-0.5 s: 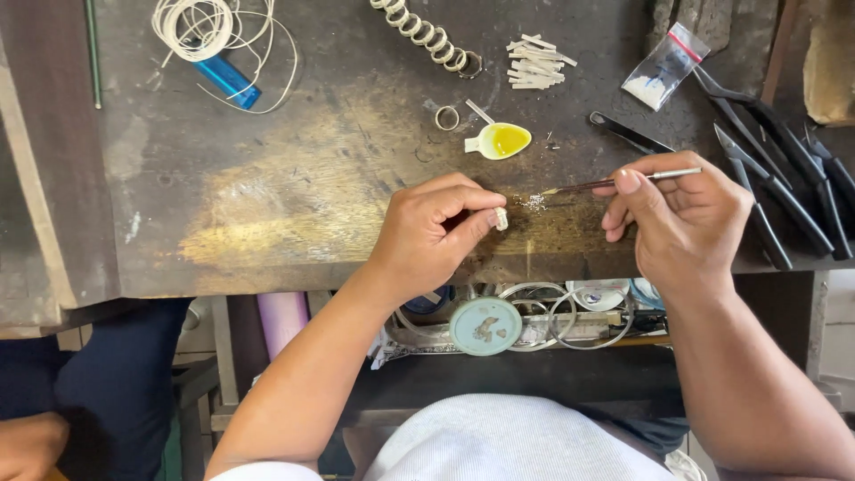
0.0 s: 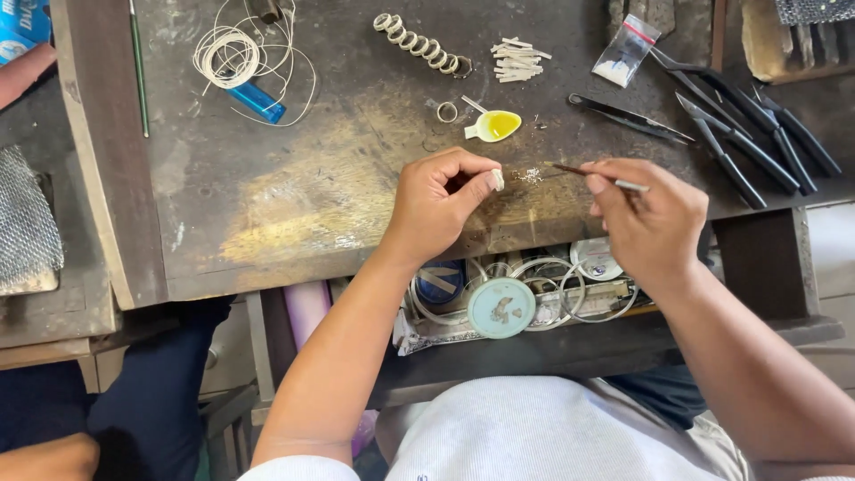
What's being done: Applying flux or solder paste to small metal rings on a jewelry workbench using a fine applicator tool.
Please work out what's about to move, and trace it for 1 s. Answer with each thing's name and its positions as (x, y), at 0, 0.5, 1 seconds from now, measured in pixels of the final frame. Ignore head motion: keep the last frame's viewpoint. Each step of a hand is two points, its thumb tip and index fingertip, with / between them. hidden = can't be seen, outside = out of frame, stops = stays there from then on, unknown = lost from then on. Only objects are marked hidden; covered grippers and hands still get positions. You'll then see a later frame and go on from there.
thin applicator brush: (598, 176) (564, 230) (630, 180)
right hand: (593, 176)/(594, 171) (574, 239)/(558, 254) (629, 175)/(630, 175)

